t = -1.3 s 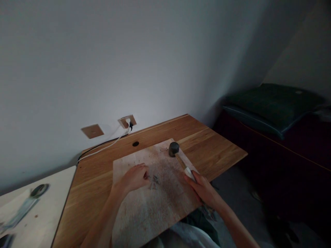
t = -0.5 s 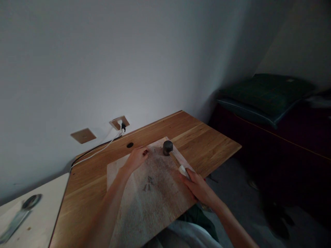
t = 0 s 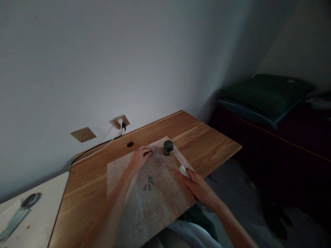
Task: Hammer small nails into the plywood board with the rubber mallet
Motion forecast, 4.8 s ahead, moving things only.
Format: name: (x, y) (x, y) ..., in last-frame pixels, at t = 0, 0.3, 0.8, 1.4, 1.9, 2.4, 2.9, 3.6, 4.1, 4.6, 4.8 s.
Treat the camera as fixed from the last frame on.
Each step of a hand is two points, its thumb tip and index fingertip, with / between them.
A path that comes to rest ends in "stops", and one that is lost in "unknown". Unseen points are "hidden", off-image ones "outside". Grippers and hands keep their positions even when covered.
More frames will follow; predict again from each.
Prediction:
rubber mallet with wooden handle: (181, 167) (173, 165) (167, 167) (173, 175) (174, 175) (174, 175) (169, 171) (171, 172) (174, 174) stops
small nail: (152, 152) (150, 152) (145, 155) hidden hidden hidden hidden hidden hidden hidden hidden
small nail: hidden hidden hidden (152, 173) (145, 154) (144, 155) (145, 155) hidden hidden hidden hidden
small nail: hidden hidden hidden hidden hidden hidden hidden (150, 169) (139, 157) stops
left hand: (149, 153)/(152, 154) (148, 155)/(150, 149) (141, 160)/(144, 156) (145, 182)/(154, 179) (140, 159)/(145, 155) (140, 159)/(143, 157) (141, 159)/(144, 155) (145, 171)/(149, 168) (138, 161)/(141, 157) (136, 160)/(138, 159) (136, 160)/(138, 159)
right hand: (180, 175)/(184, 181) (172, 174)/(176, 178) (166, 176)/(169, 181) (174, 184)/(178, 192) (174, 184)/(179, 192) (174, 184)/(179, 192) (169, 181)/(173, 186) (170, 181)/(175, 187) (173, 183)/(179, 190) stops

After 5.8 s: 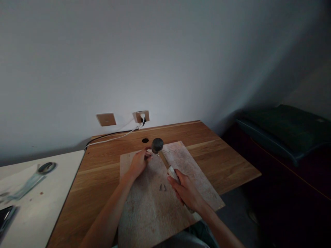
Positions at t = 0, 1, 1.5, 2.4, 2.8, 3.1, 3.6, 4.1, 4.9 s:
rubber mallet with wooden handle: (170, 168) (168, 168) (175, 168) (169, 168) (167, 168) (167, 169) (186, 178) (188, 181) (189, 180)
left hand: (151, 158)/(152, 150) (146, 157)/(149, 148) (150, 157)/(153, 155) (150, 157)/(152, 155) (149, 157)/(151, 153) (149, 157)/(151, 152) (151, 160)/(155, 154) (153, 191)/(158, 194) (152, 186)/(156, 189)
right hand: (168, 176)/(171, 182) (167, 178)/(169, 181) (172, 176)/(175, 182) (168, 177)/(169, 181) (167, 178)/(167, 180) (168, 179)/(168, 179) (185, 187)/(186, 191) (187, 189)/(189, 196) (188, 190)/(191, 197)

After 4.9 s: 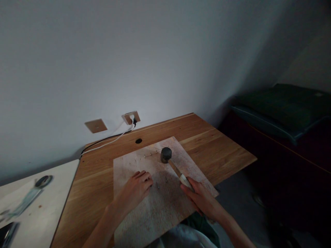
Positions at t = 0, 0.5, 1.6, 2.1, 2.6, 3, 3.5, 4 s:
rubber mallet with wooden handle: (181, 176) (181, 176) (156, 167) (156, 168) (160, 169) (179, 173) (178, 172) (176, 173)
small nail: (152, 183) (140, 158) (138, 160) (139, 160) (139, 159) (139, 158) hidden hidden
small nail: (158, 186) (158, 186) (158, 186) (158, 186) (158, 186) (146, 172) (134, 157) (136, 159)
left hand: (147, 186)/(150, 189) (139, 158)/(140, 157) (138, 160)/(138, 152) (138, 160)/(137, 151) (138, 161)/(138, 152) (155, 193)/(166, 190) (133, 159)/(135, 159) (134, 162)/(135, 161)
right hand: (181, 185)/(185, 192) (181, 185)/(184, 191) (156, 176)/(161, 181) (157, 177)/(159, 179) (162, 178)/(163, 181) (178, 182)/(181, 188) (177, 181)/(182, 186) (174, 182)/(177, 186)

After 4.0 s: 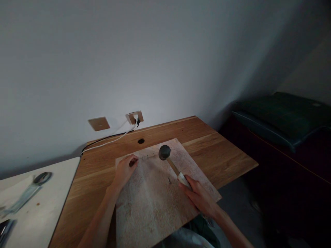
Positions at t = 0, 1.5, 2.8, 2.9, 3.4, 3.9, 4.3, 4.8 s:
rubber mallet with wooden handle: (179, 174) (182, 174) (166, 174) (160, 173) (151, 172) (149, 172) (149, 172) (182, 188)
small nail: (169, 180) hidden (132, 162) stops
left hand: (137, 162)/(138, 161) (153, 174)/(162, 173) (130, 164)/(131, 163) (129, 165)/(131, 163) (129, 165)/(130, 161) (130, 164)/(129, 160) (129, 165)/(129, 159) (131, 164)/(130, 156)
right hand: (177, 183)/(180, 188) (182, 185)/(185, 191) (165, 184)/(167, 189) (160, 184)/(163, 188) (148, 182)/(150, 184) (149, 183)/(149, 183) (149, 183)/(150, 184) (175, 193)/(170, 199)

